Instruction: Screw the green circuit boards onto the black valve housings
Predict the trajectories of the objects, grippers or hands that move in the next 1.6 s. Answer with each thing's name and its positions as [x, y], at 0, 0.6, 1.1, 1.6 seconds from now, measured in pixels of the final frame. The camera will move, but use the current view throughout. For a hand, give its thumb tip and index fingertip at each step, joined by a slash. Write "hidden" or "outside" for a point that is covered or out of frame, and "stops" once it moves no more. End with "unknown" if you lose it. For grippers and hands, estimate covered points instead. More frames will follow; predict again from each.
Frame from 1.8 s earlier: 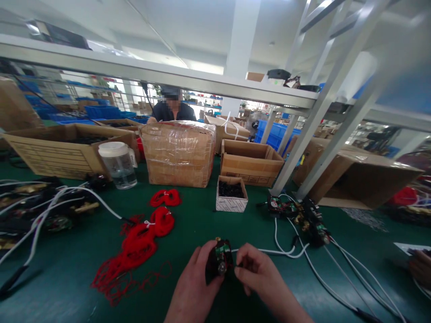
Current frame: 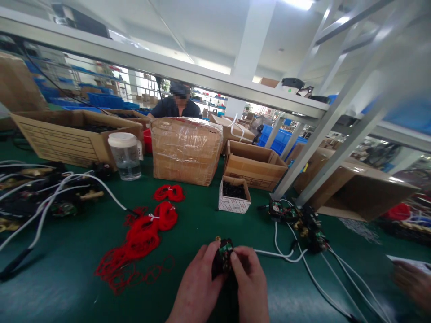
black valve housing with green circuit board and white cable: [224, 257] [224, 255] [224, 255] [232, 238]
left hand: [217, 271]/[223, 245] [216, 275]/[225, 247] [217, 272]/[222, 244] [230, 251]/[229, 228]
right hand: [232, 252]/[230, 256] [234, 256]/[233, 261] [240, 250]/[237, 251] [291, 261]/[285, 261]

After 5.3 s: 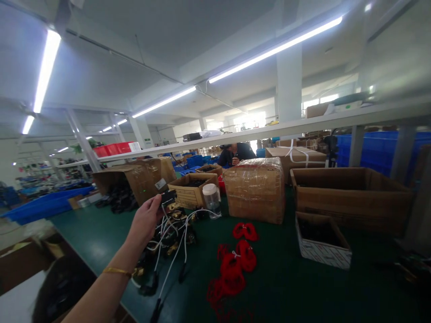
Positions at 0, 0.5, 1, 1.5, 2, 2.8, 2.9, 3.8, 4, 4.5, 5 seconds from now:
black valve housing with green circuit board and white cable: [168, 198] [139, 155] [271, 267] [319, 314] [318, 318] [318, 318] [318, 318] [318, 318] [319, 319] [328, 321] [328, 321]
thin red rubber ring: hidden hidden hidden hidden hidden [271, 269] [279, 271] outside outside outside outside
left hand: [161, 197]/[166, 197] [119, 154]/[137, 150] [274, 270]/[258, 260] outside/[316, 303] [251, 313]/[258, 311] [270, 255]/[264, 266] [278, 256]/[273, 266] outside/[306, 279] outside/[314, 293] outside outside

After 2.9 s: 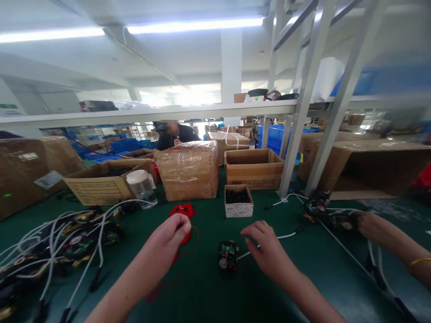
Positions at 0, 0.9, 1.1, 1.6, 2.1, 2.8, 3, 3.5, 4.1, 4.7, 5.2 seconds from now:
black valve housing with green circuit board and white cable: [228, 256] [228, 256] [228, 256] [230, 255] [230, 255] [234, 259] [234, 259] [235, 260] [236, 253] [233, 257] [233, 257]
thin red rubber ring: [193, 235] [236, 251] [241, 251] [233, 267] [232, 261] [252, 308] [252, 297] [248, 286] [242, 270] [233, 253] [232, 255]
left hand: [193, 223]/[190, 233] [215, 274]/[222, 233] [225, 272]/[228, 241] [232, 267]/[234, 265] [228, 259]/[229, 263] [227, 275]/[243, 249] [233, 266]/[245, 249] [238, 262]/[244, 250] [233, 262]/[235, 249] [231, 253]/[231, 253] [227, 257]/[228, 262]
right hand: [249, 239]/[240, 237] [238, 249]/[238, 250] [244, 248]/[243, 250] [235, 269]/[233, 268] [239, 257]/[235, 256] [254, 303]/[251, 303] [253, 293]/[251, 290] [252, 287]/[251, 286] [248, 275]/[246, 271] [235, 254]/[235, 250] [237, 256]/[236, 253]

